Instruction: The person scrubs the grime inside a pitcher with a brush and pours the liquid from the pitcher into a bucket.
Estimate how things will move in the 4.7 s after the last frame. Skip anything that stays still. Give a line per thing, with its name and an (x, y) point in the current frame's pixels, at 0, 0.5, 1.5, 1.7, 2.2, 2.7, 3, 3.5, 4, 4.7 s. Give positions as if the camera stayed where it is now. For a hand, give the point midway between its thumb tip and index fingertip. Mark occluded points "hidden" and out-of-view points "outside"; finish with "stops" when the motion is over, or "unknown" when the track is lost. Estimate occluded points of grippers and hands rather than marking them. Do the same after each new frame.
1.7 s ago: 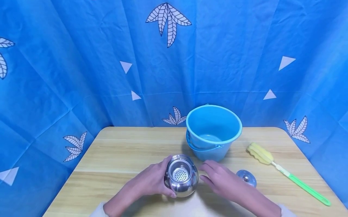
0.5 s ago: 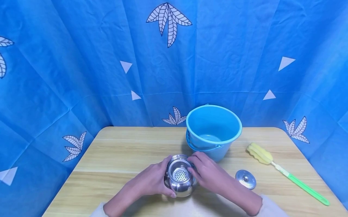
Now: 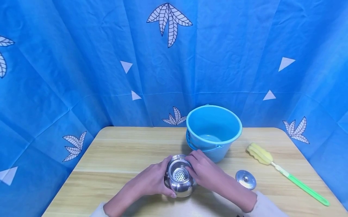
right hand: (183, 165) (179, 163) (179, 162) (180, 162) (179, 162) (179, 161) stops

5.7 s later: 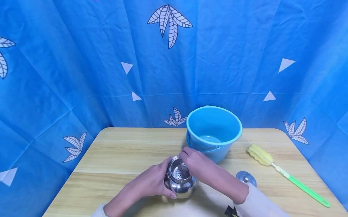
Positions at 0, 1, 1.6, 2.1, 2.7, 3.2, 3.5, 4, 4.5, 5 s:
round metal strainer basket: (181, 171) (190, 174) (200, 178) (208, 179) (214, 180) (220, 181) (223, 181) (227, 182) (230, 181) (230, 181)
right hand: (182, 160) (192, 163) (202, 167) (209, 168) (217, 169) (221, 170) (223, 171) (227, 172) (230, 170) (231, 170)

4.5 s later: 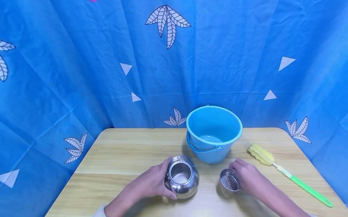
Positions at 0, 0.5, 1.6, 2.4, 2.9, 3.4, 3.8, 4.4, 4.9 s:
right hand: (230, 170) (231, 170) (231, 172) (230, 173) (230, 173) (229, 173) (229, 173) (235, 170) (239, 168)

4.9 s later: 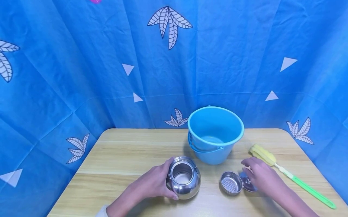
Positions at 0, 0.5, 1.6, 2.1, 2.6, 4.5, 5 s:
right hand: (241, 168) (249, 167) (270, 170) (278, 172) (284, 173) unknown

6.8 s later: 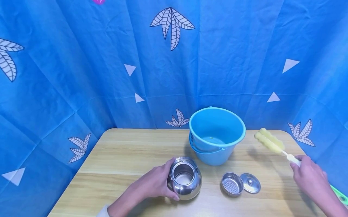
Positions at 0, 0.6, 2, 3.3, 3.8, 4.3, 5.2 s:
yellow sponge brush with green handle: (297, 162) (296, 158) (289, 155) (272, 153) (262, 151) (253, 153) (239, 160)
right hand: (295, 159) (293, 153) (283, 151) (265, 150) (255, 150) (245, 152) (231, 160)

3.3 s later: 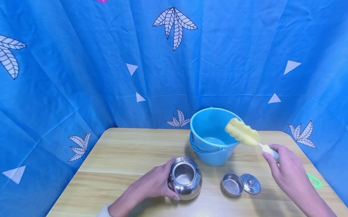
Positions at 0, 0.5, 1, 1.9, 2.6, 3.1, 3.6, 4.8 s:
yellow sponge brush with green handle: (273, 154) (263, 152) (254, 153) (240, 160) (233, 165) (230, 168) (227, 168) (213, 162)
right hand: (266, 151) (256, 151) (246, 153) (232, 160) (222, 164) (219, 168) (215, 169) (209, 162)

